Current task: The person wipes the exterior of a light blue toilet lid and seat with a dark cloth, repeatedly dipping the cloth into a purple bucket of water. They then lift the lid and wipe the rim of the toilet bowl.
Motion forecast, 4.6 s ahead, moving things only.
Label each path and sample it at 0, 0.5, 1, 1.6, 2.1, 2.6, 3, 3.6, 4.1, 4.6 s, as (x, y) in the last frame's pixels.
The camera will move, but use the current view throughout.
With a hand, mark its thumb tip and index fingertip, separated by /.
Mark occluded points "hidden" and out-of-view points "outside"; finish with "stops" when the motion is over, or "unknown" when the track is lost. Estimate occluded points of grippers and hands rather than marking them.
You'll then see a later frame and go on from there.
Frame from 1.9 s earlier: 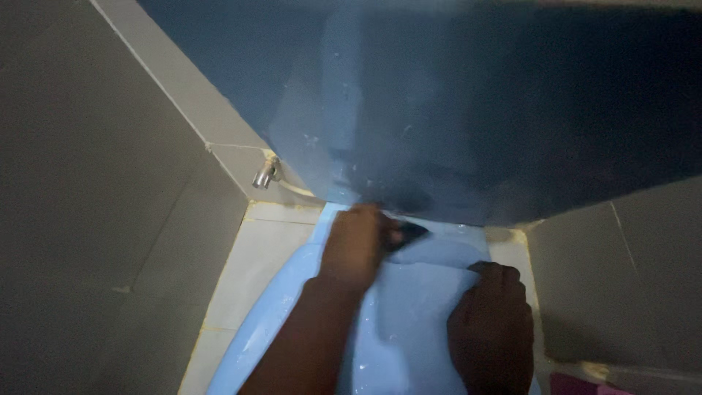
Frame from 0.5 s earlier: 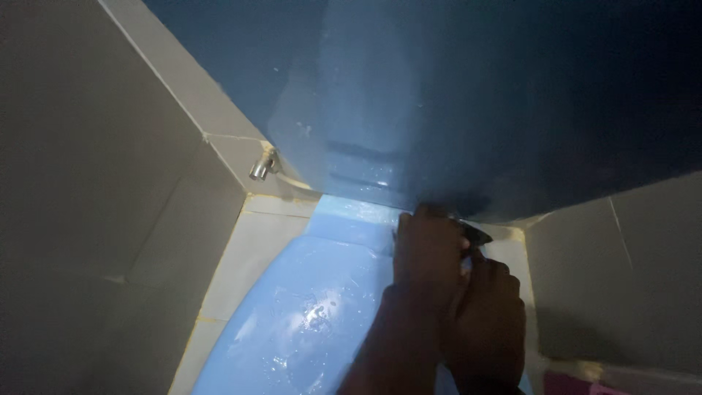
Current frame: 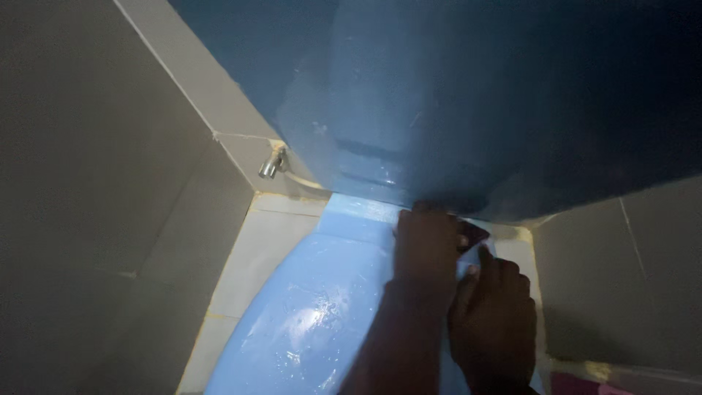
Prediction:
dark scrubbing cloth: (467, 234) (405, 221) (354, 206) (348, 206) (357, 204) (378, 209) (406, 212) (372, 205) (373, 204) (385, 210)
left hand: (453, 239)/(443, 234) (399, 224)/(396, 215) (346, 204)/(351, 205) (340, 216)/(340, 218) (345, 199)/(343, 199) (365, 220)/(361, 216) (389, 211)/(377, 211) (361, 216)/(360, 212) (360, 206)/(358, 208) (363, 201)/(361, 201)

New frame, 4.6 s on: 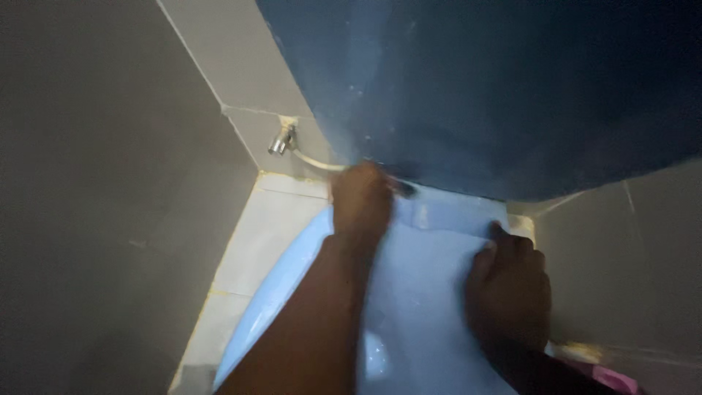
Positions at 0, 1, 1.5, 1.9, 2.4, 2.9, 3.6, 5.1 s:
dark scrubbing cloth: (399, 189) (422, 193) (450, 193) (505, 212) (488, 208) (438, 200) (476, 206) (351, 179)
left hand: (377, 179)/(375, 179) (405, 190)/(406, 194) (431, 200)/(431, 201) (509, 241)/(495, 225) (463, 218)/(457, 212) (426, 201)/(423, 199) (459, 219)/(450, 206) (339, 186)/(342, 184)

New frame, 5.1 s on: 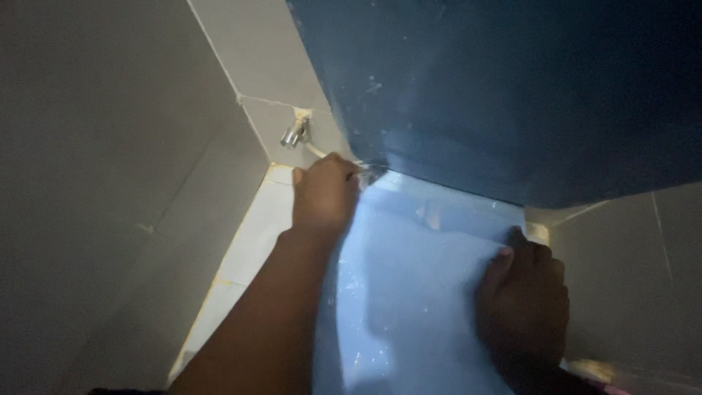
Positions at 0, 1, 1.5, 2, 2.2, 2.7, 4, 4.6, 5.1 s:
dark scrubbing cloth: (367, 174) (442, 193) (384, 183) (407, 188) (380, 175) (419, 191) (498, 207) (499, 208) (406, 189)
left hand: (355, 181)/(358, 179) (422, 192)/(424, 193) (370, 185)/(369, 187) (381, 186)/(386, 187) (367, 181)/(372, 184) (412, 192)/(410, 194) (480, 213)/(477, 213) (482, 219)/(475, 218) (401, 185)/(402, 185)

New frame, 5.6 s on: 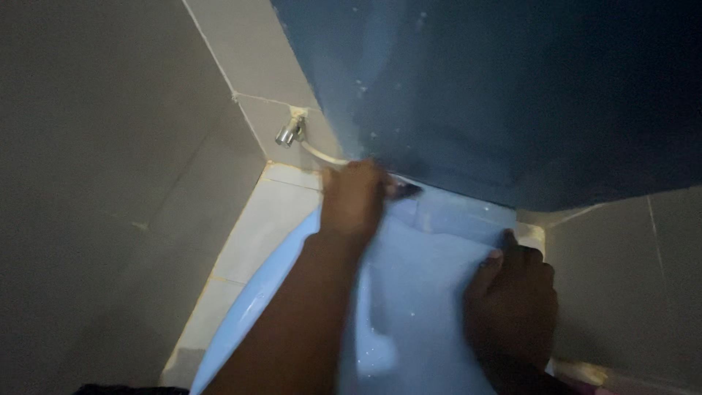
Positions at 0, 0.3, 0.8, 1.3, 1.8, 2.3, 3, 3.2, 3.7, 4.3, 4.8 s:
dark scrubbing cloth: (400, 189) (403, 188) (369, 172) (387, 180) (399, 184) (431, 194) (391, 182) (366, 181) (431, 195) (480, 208) (498, 217)
left hand: (380, 181)/(385, 188) (382, 182)/(385, 189) (350, 176)/(357, 176) (369, 177)/(374, 177) (386, 179)/(385, 182) (407, 191)/(411, 194) (366, 192)/(377, 188) (357, 188)/(356, 186) (404, 192)/(407, 194) (458, 212)/(455, 205) (478, 233)/(476, 225)
right hand: (494, 252)/(510, 238) (492, 251)/(510, 237) (493, 249)/(508, 239) (490, 249)/(508, 238) (491, 250)/(507, 235) (492, 250)/(511, 237) (488, 253)/(506, 240) (488, 254)/(506, 240) (489, 250)/(506, 236) (495, 245)/(510, 236) (470, 253)/(528, 230)

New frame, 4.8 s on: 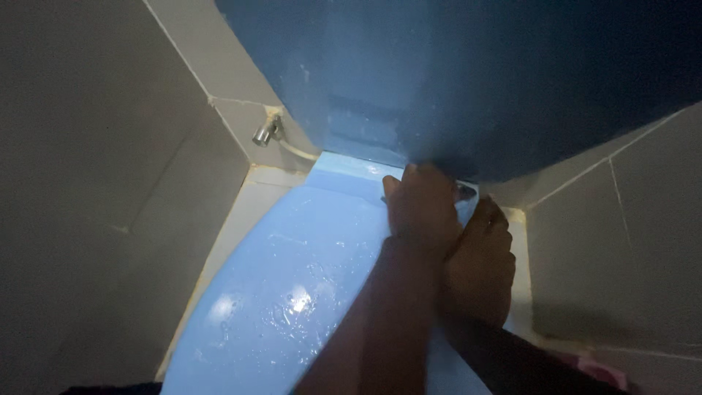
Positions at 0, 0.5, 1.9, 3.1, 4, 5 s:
dark scrubbing cloth: (463, 192) (465, 193) (422, 178) (361, 165) (349, 160) (372, 216)
left hand: (445, 209)/(443, 202) (449, 197)/(449, 196) (400, 175)/(404, 179) (351, 162)/(353, 165) (340, 165)/(345, 160) (324, 238)/(321, 206)
right hand: (434, 226)/(488, 201) (429, 224)/(481, 211) (456, 216)/(483, 196) (461, 218)/(482, 202) (460, 219)/(479, 201) (452, 215)/(470, 192)

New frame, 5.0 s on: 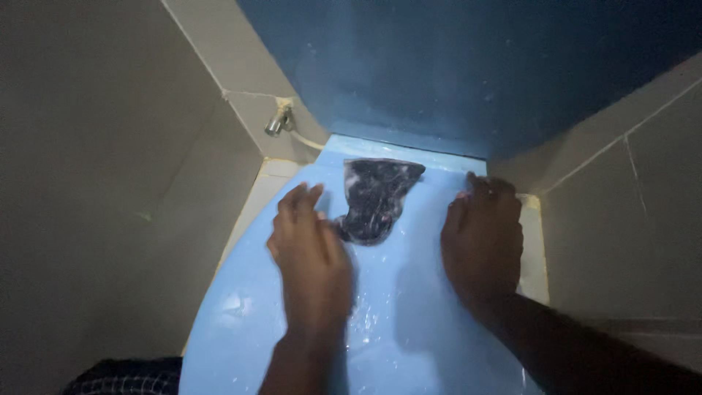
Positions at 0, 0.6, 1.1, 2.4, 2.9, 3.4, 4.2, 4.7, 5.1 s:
dark scrubbing cloth: (375, 197) (290, 270) outside outside (333, 283) (380, 175) (333, 145) (329, 148) (320, 150)
left hand: (329, 219)/(327, 190) (231, 333)/(253, 317) outside outside (279, 276)/(247, 244) (327, 189)/(291, 163) (336, 174)/(314, 154) (330, 172)/(302, 150) (335, 168)/(299, 149)
right hand: (456, 197)/(473, 175) (311, 307)/(301, 266) outside outside (371, 323)/(331, 268) (386, 195)/(378, 156) (361, 151)/(364, 156) (357, 158)/(355, 154) (336, 149)/(329, 143)

